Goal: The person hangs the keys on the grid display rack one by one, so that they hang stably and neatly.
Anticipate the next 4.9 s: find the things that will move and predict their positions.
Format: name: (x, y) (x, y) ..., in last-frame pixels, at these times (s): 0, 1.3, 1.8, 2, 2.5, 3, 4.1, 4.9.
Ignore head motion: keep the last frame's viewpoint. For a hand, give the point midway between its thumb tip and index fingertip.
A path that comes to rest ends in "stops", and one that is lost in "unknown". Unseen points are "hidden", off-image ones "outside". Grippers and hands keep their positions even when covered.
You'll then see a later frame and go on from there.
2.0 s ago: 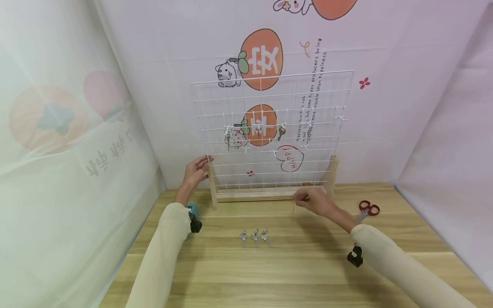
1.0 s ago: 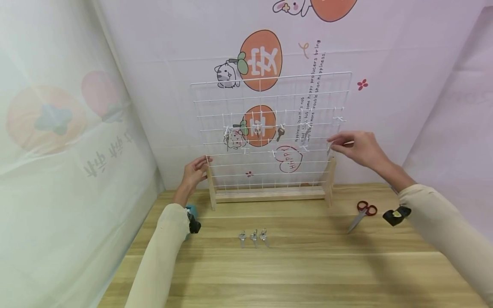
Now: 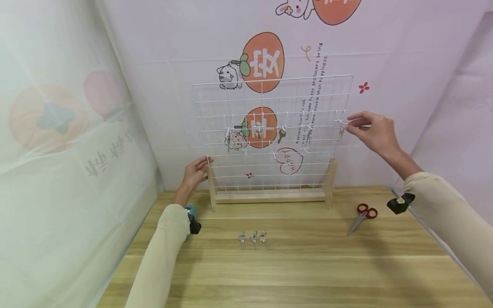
silver key on ring: (242, 240) (242, 240) (242, 240) (242, 240) (242, 240) (241, 238) (240, 225) (248, 179)
right hand: (353, 124) (308, 176) (278, 198) (267, 206) (253, 221) (245, 230) (245, 217) (254, 172)

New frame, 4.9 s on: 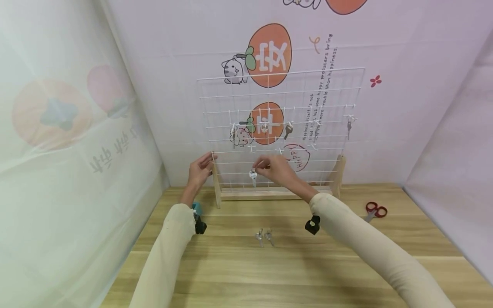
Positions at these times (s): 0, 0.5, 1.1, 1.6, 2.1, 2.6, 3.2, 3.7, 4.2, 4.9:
silver key on ring: (253, 177) (252, 158) stops
silver key on ring: (259, 237) (259, 237) (259, 237) (259, 237) (259, 237) (259, 237) (259, 237) (259, 237) (260, 237) (260, 227)
right hand: (260, 170) (259, 154) (259, 151) (261, 158) (263, 172) (267, 195) (268, 214) (267, 226) (266, 230) (263, 220)

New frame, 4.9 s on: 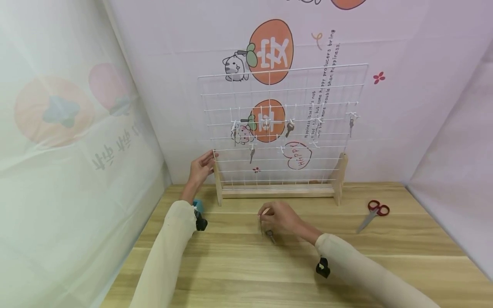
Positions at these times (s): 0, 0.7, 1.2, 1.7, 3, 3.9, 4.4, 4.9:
silver key on ring: (260, 225) (271, 199) (279, 178) (285, 165) (283, 159) stops
right hand: (264, 218) (274, 191) (283, 170) (289, 156) (289, 150) (293, 158) (289, 175) (284, 195)

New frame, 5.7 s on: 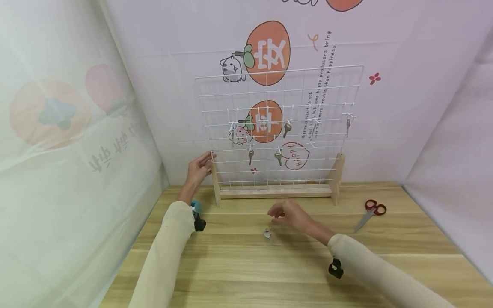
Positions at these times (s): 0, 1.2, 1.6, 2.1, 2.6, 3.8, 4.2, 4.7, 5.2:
silver key on ring: (268, 234) (272, 233) (281, 226) (293, 211) (305, 193) (316, 160) (313, 155) stops
right hand: (275, 218) (278, 224) (287, 218) (298, 205) (311, 185) (323, 150) (321, 146) stops

